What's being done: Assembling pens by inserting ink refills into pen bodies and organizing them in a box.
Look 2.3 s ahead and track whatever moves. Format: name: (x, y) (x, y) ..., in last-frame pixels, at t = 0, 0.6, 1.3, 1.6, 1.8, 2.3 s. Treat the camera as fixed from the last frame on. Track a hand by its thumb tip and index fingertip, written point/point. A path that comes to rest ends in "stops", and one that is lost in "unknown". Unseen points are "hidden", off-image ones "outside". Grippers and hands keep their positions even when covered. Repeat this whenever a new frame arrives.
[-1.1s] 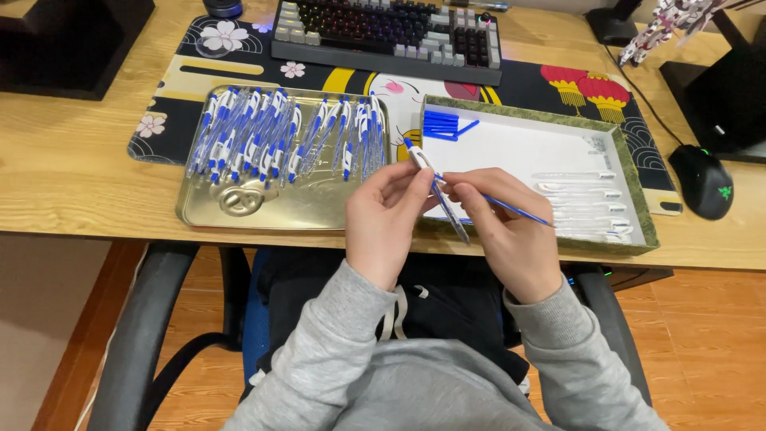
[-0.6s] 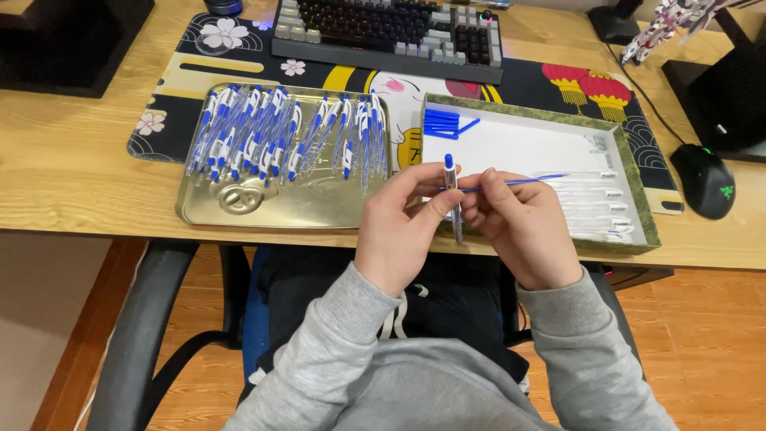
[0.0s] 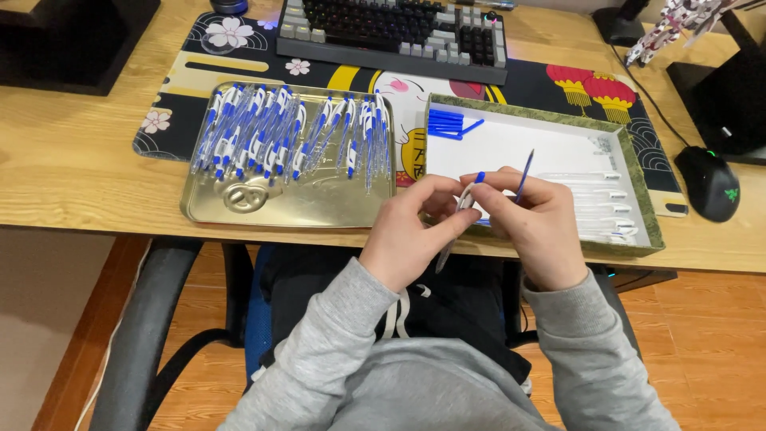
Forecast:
clear pen barrel with white clip: (455, 227) (467, 259) (465, 254) (465, 250) (446, 224) (434, 134)
thin blue ink refill: (521, 186) (587, 146) (457, 138) (455, 136) (465, 137) (536, 118)
blue plastic pen plunger: (478, 182) (521, 160) (445, 138) (445, 139) hidden hidden
left hand: (476, 214)/(468, 194) (487, 237)/(491, 225) (479, 234)/(482, 216) (478, 231)/(480, 209) (448, 201)/(450, 173) (372, 148)/(382, 144)
right hand: (475, 188)/(469, 179) (533, 146)/(513, 144) (441, 147)/(437, 138) (440, 143)/(438, 137) (440, 139)/(440, 136) (474, 131)/(464, 116)

